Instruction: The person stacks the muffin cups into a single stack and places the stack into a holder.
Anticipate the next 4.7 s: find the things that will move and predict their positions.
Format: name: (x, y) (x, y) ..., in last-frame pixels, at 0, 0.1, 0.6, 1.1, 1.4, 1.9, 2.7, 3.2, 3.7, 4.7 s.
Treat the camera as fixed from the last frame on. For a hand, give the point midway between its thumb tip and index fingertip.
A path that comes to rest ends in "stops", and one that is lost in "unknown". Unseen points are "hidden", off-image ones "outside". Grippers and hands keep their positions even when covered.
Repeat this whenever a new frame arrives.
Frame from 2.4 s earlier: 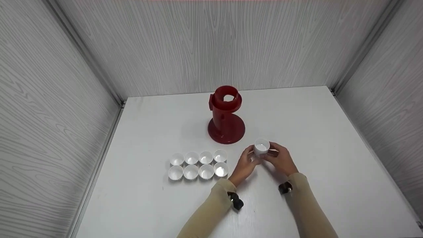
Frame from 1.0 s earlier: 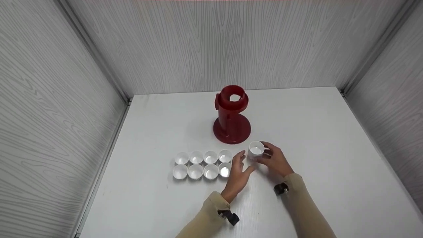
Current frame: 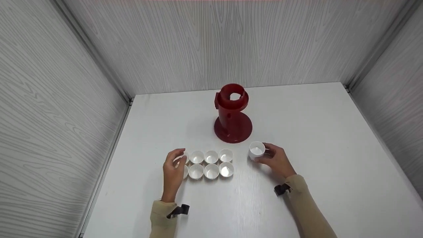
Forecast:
white muffin cup: (184, 172) (184, 172) (184, 172) (184, 172) (181, 171) (180, 171) (181, 171) (184, 166) (197, 155) (235, 141)
left hand: (183, 149) (181, 150) (172, 156) (173, 163) (178, 167) (179, 168) (180, 167) (183, 162) (198, 151) (234, 138)

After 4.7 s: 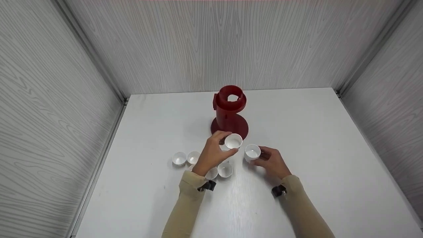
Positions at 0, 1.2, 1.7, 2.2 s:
white muffin cup: (233, 141) (253, 149) stops
left hand: (232, 138) (252, 146) stops

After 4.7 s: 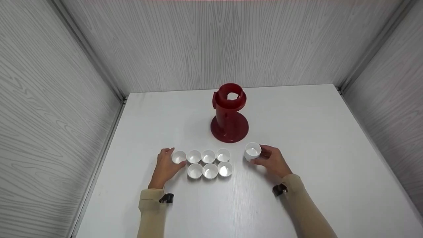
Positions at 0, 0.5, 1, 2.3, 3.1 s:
white muffin cup: (179, 157) (178, 157) (177, 155) (199, 137) (223, 138)
left hand: (177, 152) (178, 153) (177, 151) (200, 132) (223, 134)

